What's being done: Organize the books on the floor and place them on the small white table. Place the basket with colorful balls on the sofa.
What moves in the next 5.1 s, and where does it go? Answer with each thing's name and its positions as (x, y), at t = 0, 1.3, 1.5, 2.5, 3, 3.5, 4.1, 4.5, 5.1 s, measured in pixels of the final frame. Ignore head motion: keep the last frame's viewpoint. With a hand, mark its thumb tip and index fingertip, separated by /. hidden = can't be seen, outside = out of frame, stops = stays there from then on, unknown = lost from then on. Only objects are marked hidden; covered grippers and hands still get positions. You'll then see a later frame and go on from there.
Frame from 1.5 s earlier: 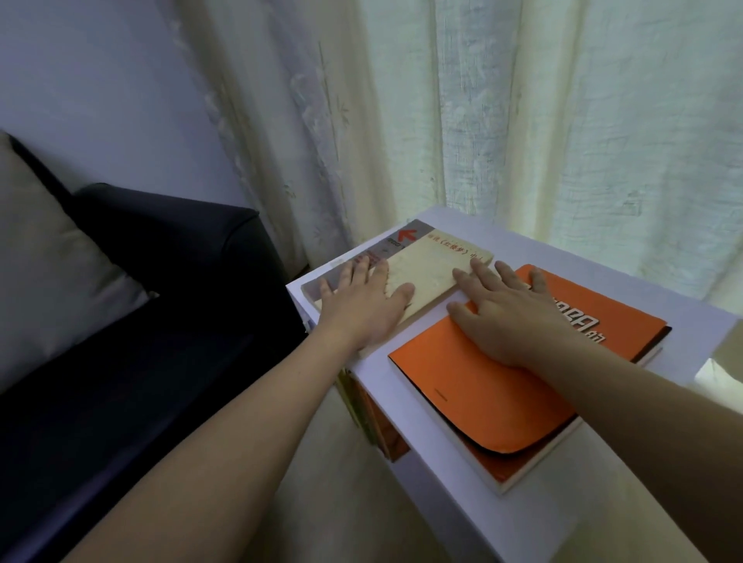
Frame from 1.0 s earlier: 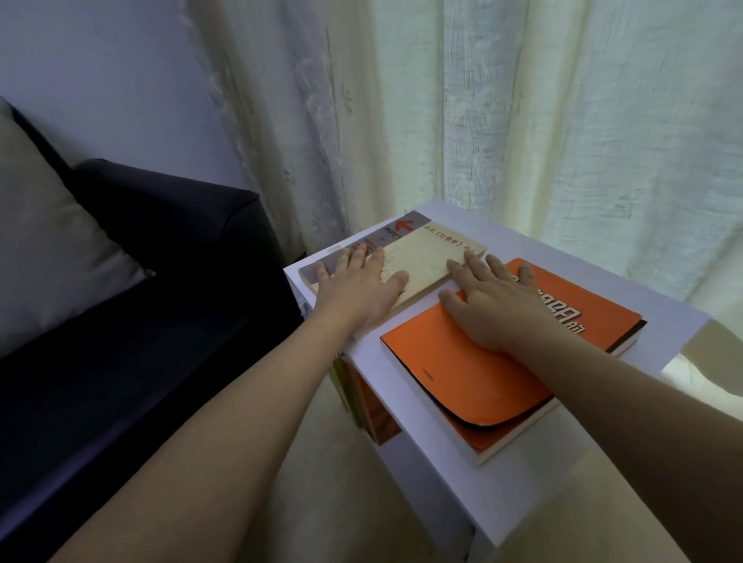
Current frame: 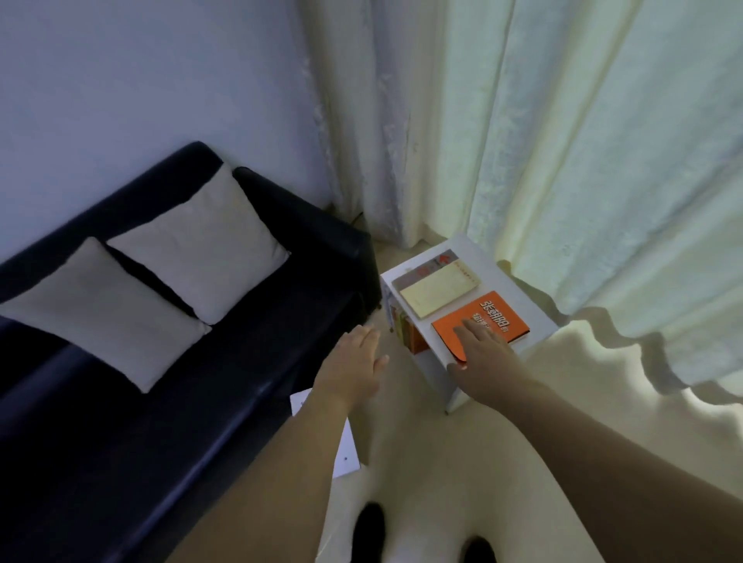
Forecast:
left hand: (385, 350)/(376, 321) outside unknown

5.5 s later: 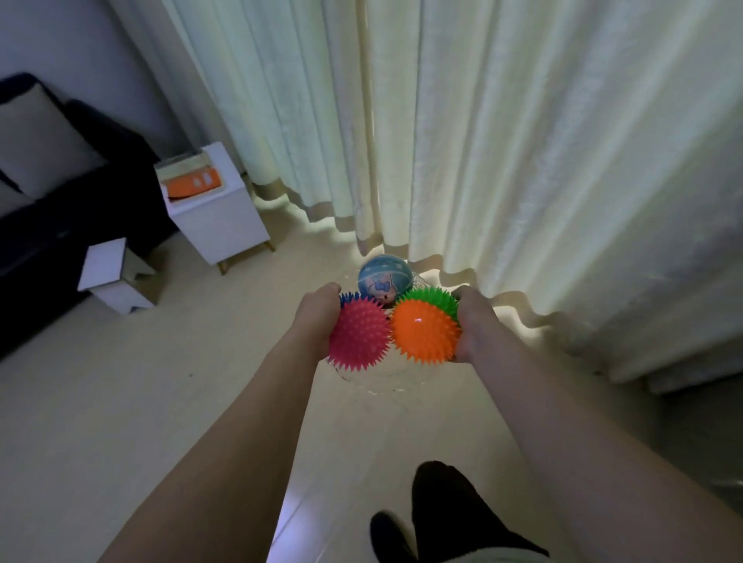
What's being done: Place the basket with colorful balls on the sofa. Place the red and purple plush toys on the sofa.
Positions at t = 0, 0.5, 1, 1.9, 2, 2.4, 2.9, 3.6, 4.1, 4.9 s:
clear basket with colorful balls: (390, 329) (222, 231) (4, 215) outside outside outside outside outside outside hidden
left hand: (339, 289)/(348, 304) (173, 204)/(190, 216) outside outside outside outside outside outside outside outside
right hand: (447, 298)/(431, 302) (267, 204)/(256, 204) (37, 179)/(26, 179) outside outside outside outside outside outside outside

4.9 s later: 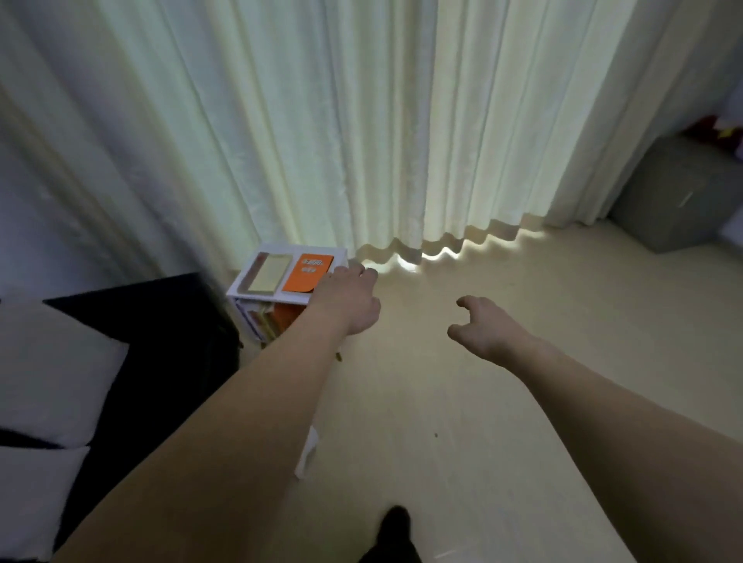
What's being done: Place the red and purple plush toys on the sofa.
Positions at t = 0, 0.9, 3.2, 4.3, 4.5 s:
red plush dog: (716, 132) (716, 132) (725, 129) (708, 157) (714, 147)
left hand: (374, 294)/(369, 273) (633, 152)/(630, 147) outside/(734, 105) (725, 119)/(708, 124) (732, 108)/(718, 111)
right hand: (451, 327)/(460, 297) (678, 177)/(688, 168) outside unknown

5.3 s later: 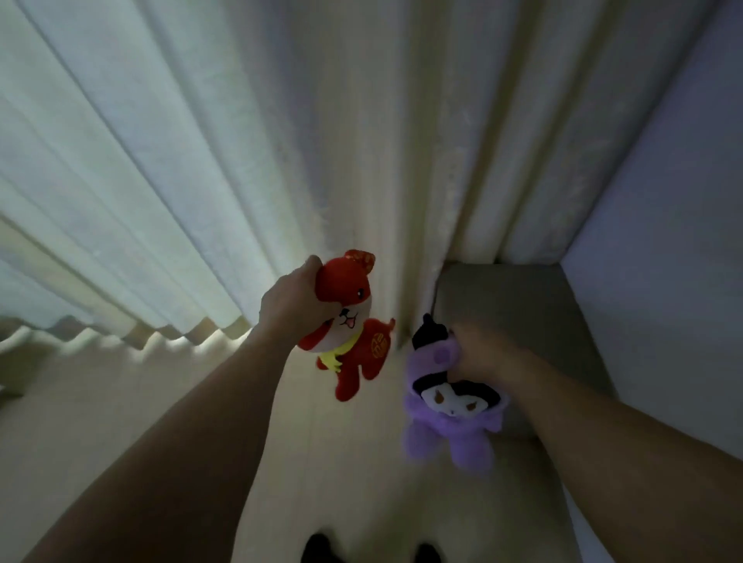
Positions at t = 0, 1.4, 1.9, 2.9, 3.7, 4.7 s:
red plush dog: (346, 324) outside outside outside outside outside
purple plush toy: (453, 397) outside outside outside outside outside
left hand: (339, 301)/(324, 278) outside outside outside outside outside
right hand: (436, 361)/(444, 362) outside outside outside outside outside

